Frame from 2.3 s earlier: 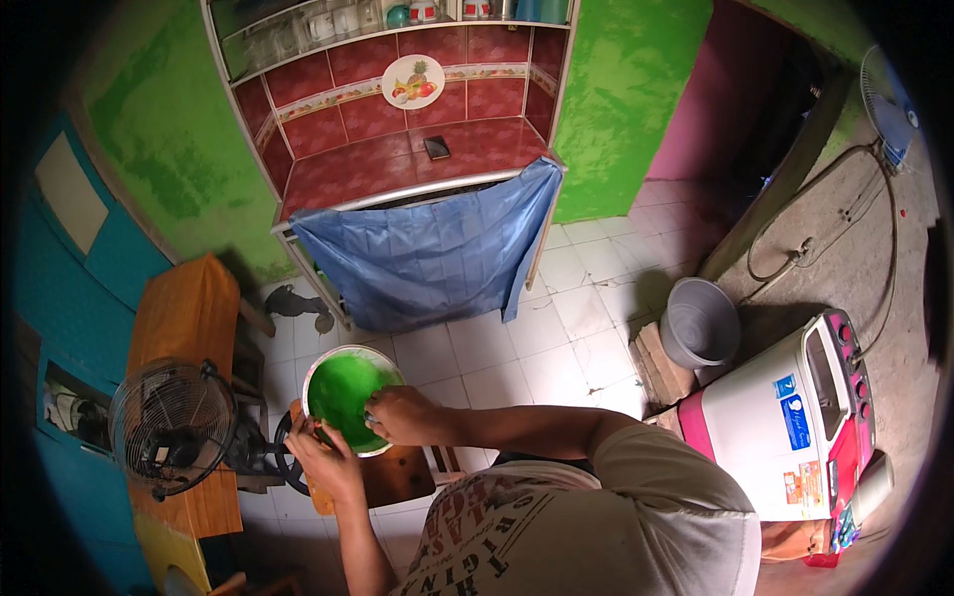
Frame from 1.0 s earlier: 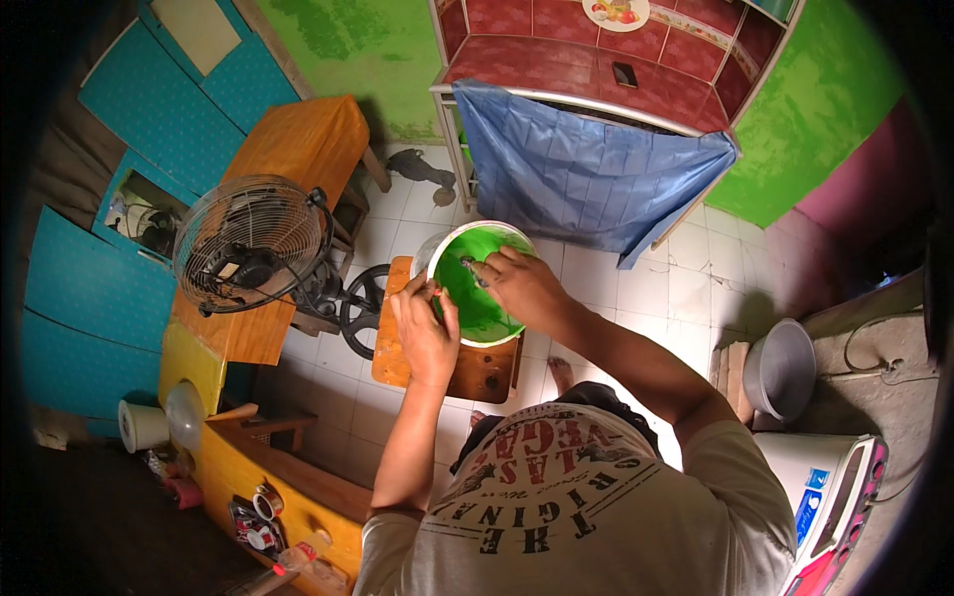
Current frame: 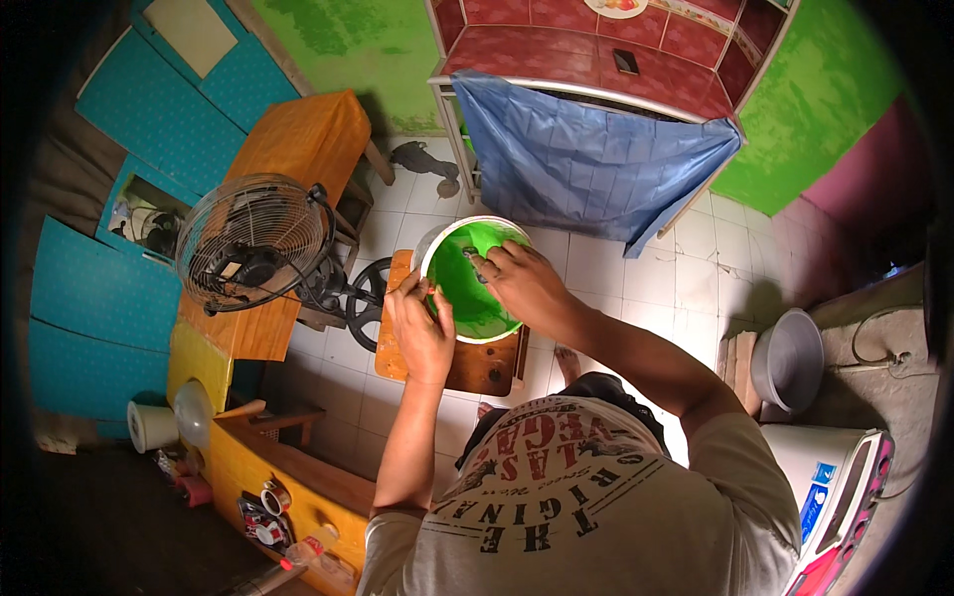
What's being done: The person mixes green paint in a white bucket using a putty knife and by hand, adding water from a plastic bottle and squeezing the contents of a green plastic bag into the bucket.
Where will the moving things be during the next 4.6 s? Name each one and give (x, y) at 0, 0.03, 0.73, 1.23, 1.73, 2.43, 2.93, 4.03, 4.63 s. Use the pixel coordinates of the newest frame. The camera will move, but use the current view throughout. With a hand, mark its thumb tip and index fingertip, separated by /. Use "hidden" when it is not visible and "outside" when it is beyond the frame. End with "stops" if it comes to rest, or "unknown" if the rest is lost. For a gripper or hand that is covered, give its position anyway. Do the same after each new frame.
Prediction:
putty knife: (473, 258) (465, 261) (452, 286) (449, 276) (480, 303) (503, 263) (487, 301) (500, 244) (498, 294)
right hand: (493, 288)/(479, 263) (491, 288)/(475, 264) (486, 311)/(465, 298) (482, 302)/(460, 287) (490, 312)/(488, 293) (514, 278)/(522, 268) (498, 310)/(506, 304) (525, 266)/(515, 246) (506, 308)/(507, 295)

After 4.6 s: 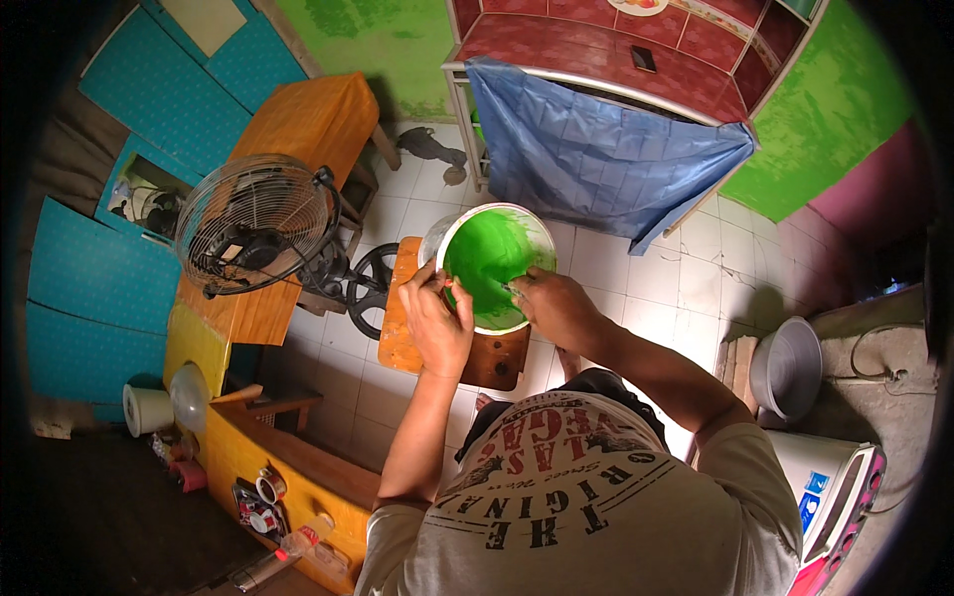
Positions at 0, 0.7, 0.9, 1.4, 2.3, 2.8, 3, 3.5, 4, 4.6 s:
putty knife: (510, 288) (517, 250) (515, 269) (501, 294) (499, 298) (517, 252) (518, 267) (496, 297) (522, 257) (496, 296)
right hand: (517, 302)/(519, 289) (528, 271)/(530, 258) (527, 287)/(527, 276) (512, 300)/(515, 291) (509, 307)/(513, 295) (525, 268)/(531, 257) (526, 280)/(532, 270) (503, 303)/(500, 286) (527, 272)/(531, 258) (496, 301)/(497, 285)

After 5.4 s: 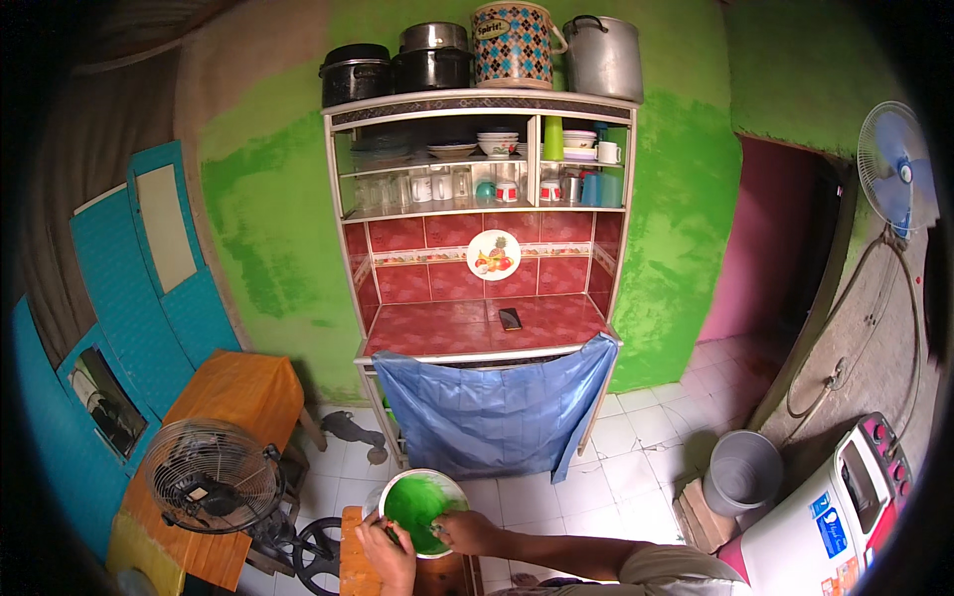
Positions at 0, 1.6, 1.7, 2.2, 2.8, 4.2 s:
white paint bucket: (422, 511) (397, 525) (399, 527) (402, 521) stops
putty knife: (435, 527) (411, 545) (415, 543) (420, 519) (415, 538) (424, 513)
left hand: (397, 526)/(386, 522) (366, 537)/(359, 535) (367, 538)/(360, 539) (371, 533)/(363, 531) (377, 533)/(369, 532) (384, 538)/(375, 536)
right hand: (434, 534)/(438, 525) (415, 547)/(413, 537) (418, 545)/(416, 535) (425, 534)/(429, 526) (416, 542)/(417, 532) (429, 528)/(427, 515)

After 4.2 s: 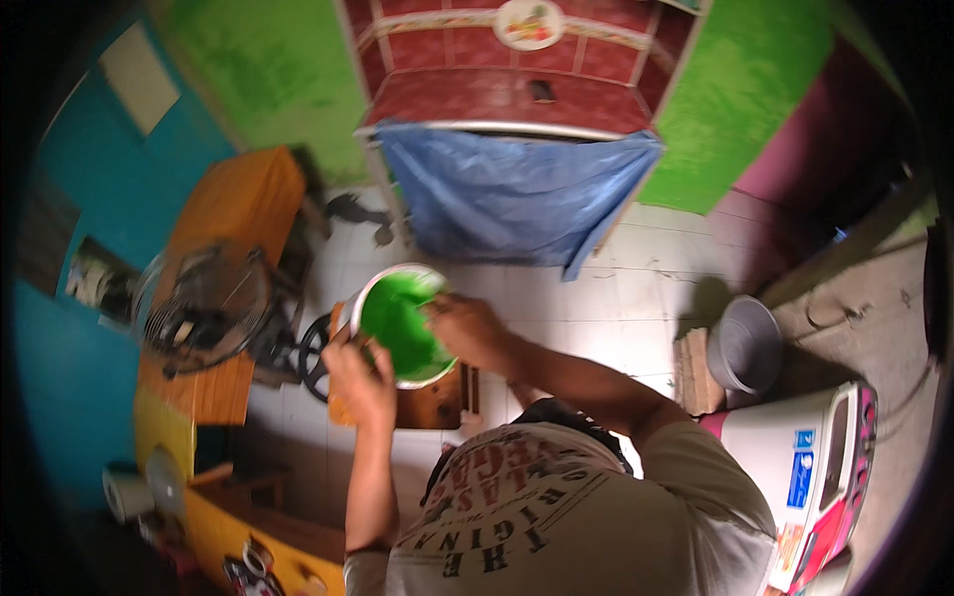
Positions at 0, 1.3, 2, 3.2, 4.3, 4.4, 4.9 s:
putty knife: (425, 308) (422, 313) (419, 306) (419, 352) (411, 331) (412, 342) (408, 321)
right hand: (430, 328)/(428, 310) (440, 331)/(430, 311) (434, 321)/(431, 304) (424, 358)/(424, 346) (435, 351)/(418, 333) (440, 359)/(419, 340) (438, 340)/(416, 322)

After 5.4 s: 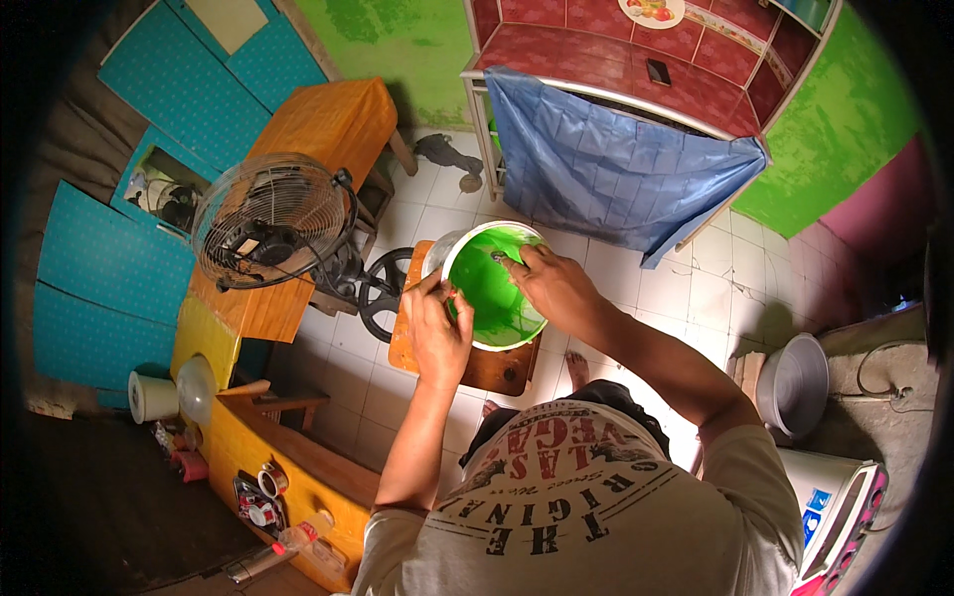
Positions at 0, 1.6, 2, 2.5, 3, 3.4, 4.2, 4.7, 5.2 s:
white paint bucket: (493, 283) (453, 271) (457, 281) (451, 283) (450, 283) (449, 284) (454, 282) (458, 283) (473, 293)
putty knife: (499, 258) (466, 263) (474, 287) (450, 284) (454, 285) (464, 311) (475, 268) (487, 288) (490, 278)
left hand: (458, 296)/(447, 289) (410, 288)/(396, 285) (412, 295)/(402, 292) (403, 289)/(395, 284) (400, 277)/(391, 272) (400, 276)/(392, 270) (404, 278)/(395, 272) (411, 284)/(403, 281) (431, 290)/(422, 282)
right hand: (525, 281)/(508, 256) (471, 273)/(475, 261) (474, 293)/(481, 283) (456, 292)/(460, 282) (463, 289)/(461, 283) (473, 319)/(464, 307) (475, 281)/(477, 263) (486, 297)/(495, 284) (499, 292)/(504, 277)

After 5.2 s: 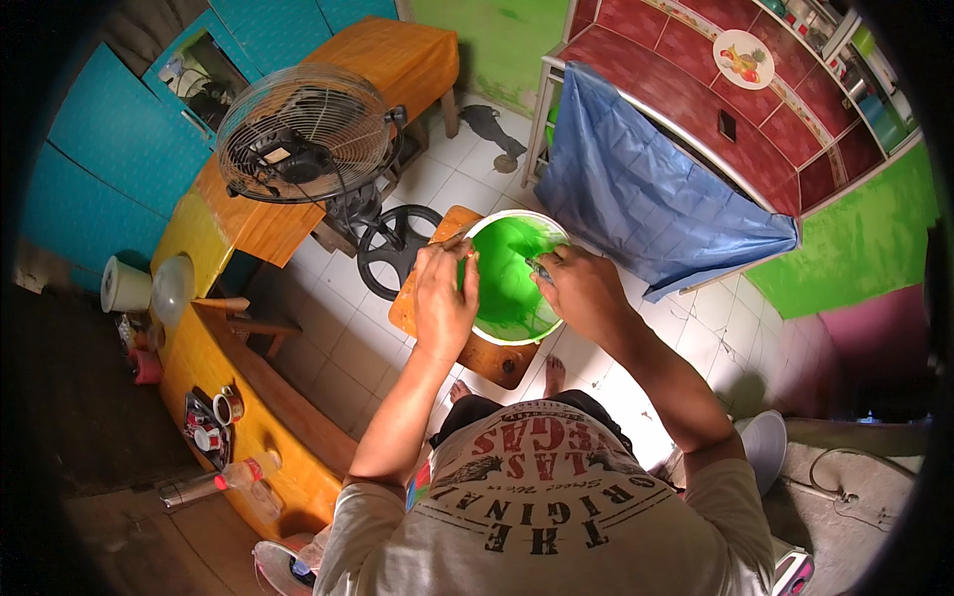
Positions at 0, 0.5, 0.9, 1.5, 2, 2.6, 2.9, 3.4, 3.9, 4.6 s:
white paint bucket: (516, 276) (526, 284) (529, 285) (534, 284) (536, 285) (535, 282) (534, 280) (526, 276) (506, 262) (490, 261)
putty knife: (532, 265) (533, 303) (515, 313) (542, 301) (551, 254) (534, 310) (516, 309) (544, 289) (540, 264) (523, 253)
left hand: (472, 259)/(466, 248) (485, 268)/(480, 255) (491, 275)/(486, 259) (499, 272)/(495, 258) (507, 270)/(502, 256) (499, 267)/(495, 253) (493, 267)/(488, 254) (482, 260)/(476, 250) (455, 250)/(448, 245) (440, 253)/(431, 248)
right hand: (537, 283)/(546, 269) (534, 312)/(547, 305) (507, 321)/(514, 303) (553, 313)/(563, 302) (559, 275)/(569, 265) (536, 321)/(548, 314) (507, 317)/(516, 304) (543, 296)/(557, 290) (540, 274)/(551, 264) (527, 254)/(540, 245)

